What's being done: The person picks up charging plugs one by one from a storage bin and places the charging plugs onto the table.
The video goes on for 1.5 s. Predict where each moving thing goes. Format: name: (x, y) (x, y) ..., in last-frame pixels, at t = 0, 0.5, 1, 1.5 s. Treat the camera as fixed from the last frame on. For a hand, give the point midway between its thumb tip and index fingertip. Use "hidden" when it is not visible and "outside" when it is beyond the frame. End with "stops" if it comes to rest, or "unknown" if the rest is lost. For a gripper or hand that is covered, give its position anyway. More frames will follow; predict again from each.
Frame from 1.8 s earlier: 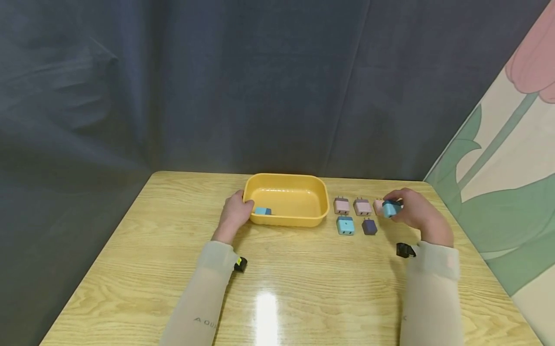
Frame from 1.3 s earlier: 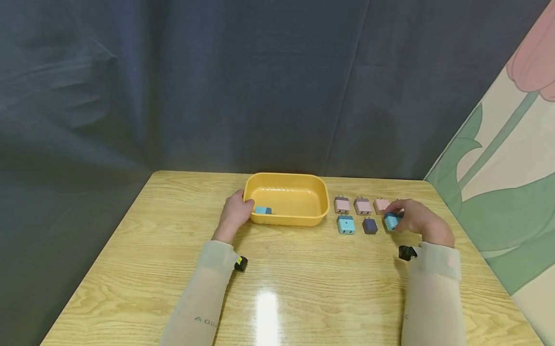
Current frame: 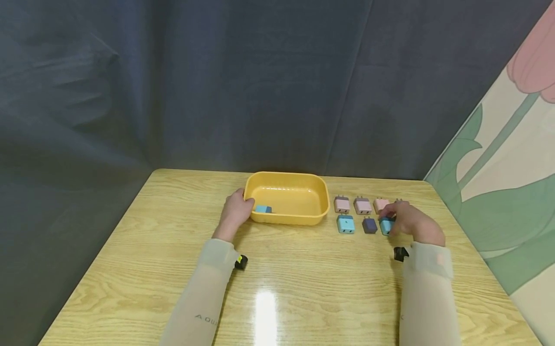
right hand: (392, 228) (393, 226) (394, 223) (388, 207)

